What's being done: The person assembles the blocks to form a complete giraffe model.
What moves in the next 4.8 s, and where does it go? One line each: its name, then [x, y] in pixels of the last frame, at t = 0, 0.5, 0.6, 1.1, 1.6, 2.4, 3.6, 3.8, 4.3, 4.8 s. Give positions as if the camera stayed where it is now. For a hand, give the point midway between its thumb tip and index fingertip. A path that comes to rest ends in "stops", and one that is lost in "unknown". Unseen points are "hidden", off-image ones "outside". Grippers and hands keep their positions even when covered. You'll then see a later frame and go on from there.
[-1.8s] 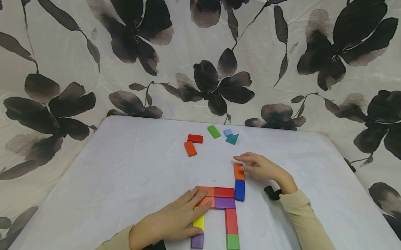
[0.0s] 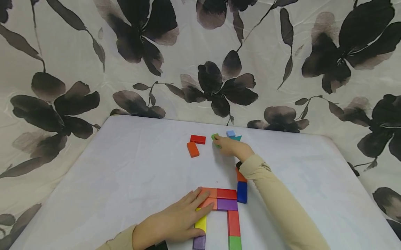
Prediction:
green rectangular block: [216, 140] [228, 152] [231, 154] [238, 157] [237, 156] [238, 156] [240, 158] stops
right hand: [210, 143] [223, 155] [227, 156] [235, 153] [232, 154] [233, 154] [234, 155] [235, 156] [235, 153] [226, 139]

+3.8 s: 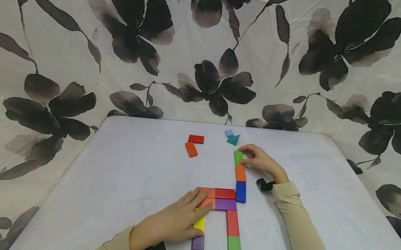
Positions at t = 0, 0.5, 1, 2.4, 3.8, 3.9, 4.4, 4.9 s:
red rectangular block: [196, 140] [196, 140] [196, 140] [204, 145] [237, 143] [240, 143] [244, 144] [245, 144]
right hand: [233, 155] [233, 153] [224, 139] [198, 145] [227, 143] [230, 142] [238, 142] [238, 142]

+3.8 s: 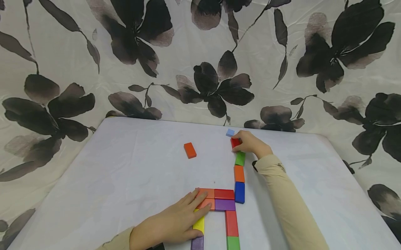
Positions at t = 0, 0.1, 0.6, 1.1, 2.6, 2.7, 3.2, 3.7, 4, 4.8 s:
right hand: [226, 143] [228, 143] [236, 142] [237, 143] [239, 147] [239, 149] [236, 150] [237, 146] [236, 144] [234, 145]

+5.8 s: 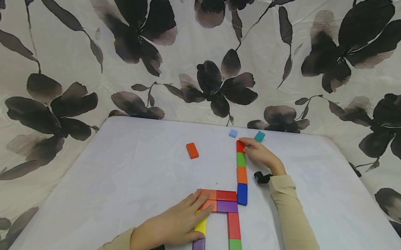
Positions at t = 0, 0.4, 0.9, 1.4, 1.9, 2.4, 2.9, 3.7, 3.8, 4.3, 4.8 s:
small light blue block: [233, 133] [233, 133] [232, 135] [238, 136] stops
teal triangular block: [259, 137] [259, 137] [259, 137] [259, 137] [259, 137] [259, 137] [259, 139] [258, 143] stops
right hand: [236, 144] [229, 134] [226, 134] [234, 136] [234, 138] [234, 138] [240, 132] [255, 142] [254, 144] [252, 145] [254, 143]

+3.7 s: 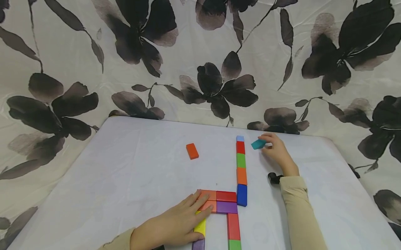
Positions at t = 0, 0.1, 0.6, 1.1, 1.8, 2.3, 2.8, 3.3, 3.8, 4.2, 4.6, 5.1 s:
teal triangular block: [258, 144] [258, 146] [257, 148] [258, 147] [258, 151] [255, 149] [256, 148] [254, 143] stops
right hand: [255, 143] [254, 145] [252, 146] [254, 144] [253, 144] [249, 147] [252, 143] [248, 142] [245, 139] [245, 139] [246, 137] [251, 137]

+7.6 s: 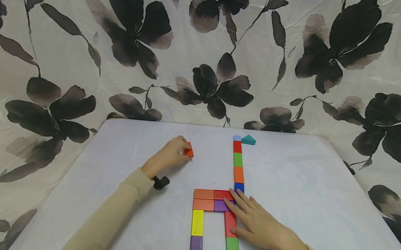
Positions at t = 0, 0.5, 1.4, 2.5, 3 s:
orange rectangular block: [189, 151] [178, 167] [180, 202] [183, 197] [183, 197]
left hand: [185, 154] [173, 167] [175, 199] [178, 199] [179, 195]

